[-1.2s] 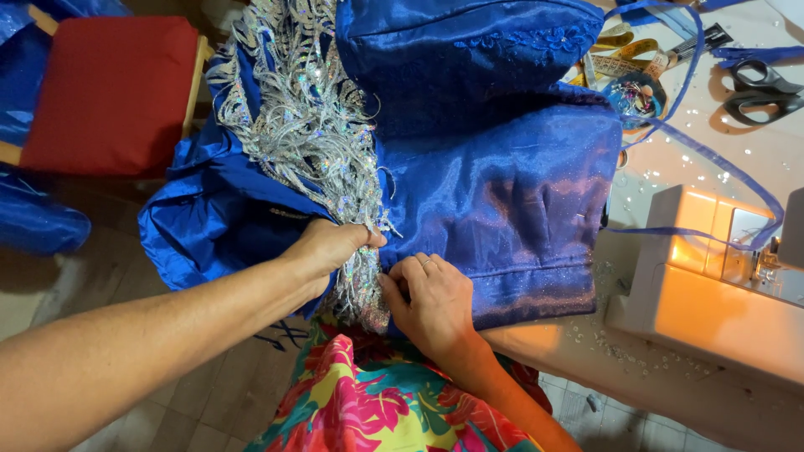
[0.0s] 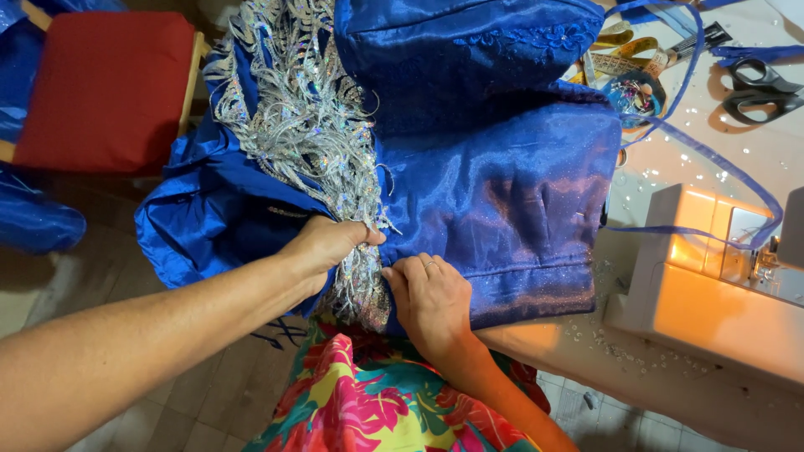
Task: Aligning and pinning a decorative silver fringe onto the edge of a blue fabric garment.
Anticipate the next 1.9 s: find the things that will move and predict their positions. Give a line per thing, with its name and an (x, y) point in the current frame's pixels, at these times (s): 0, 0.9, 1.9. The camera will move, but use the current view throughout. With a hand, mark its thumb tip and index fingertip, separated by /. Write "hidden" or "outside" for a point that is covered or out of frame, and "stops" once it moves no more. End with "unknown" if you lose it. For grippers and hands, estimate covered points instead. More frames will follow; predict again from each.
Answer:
blue satin garment with silver fringe: (389, 176) (387, 176) (358, 159)
left hand: (393, 236)/(356, 231) (392, 237)/(360, 231) (176, 223)/(182, 193)
right hand: (384, 268)/(399, 273) (381, 267)/(400, 273) (360, 280)/(384, 239)

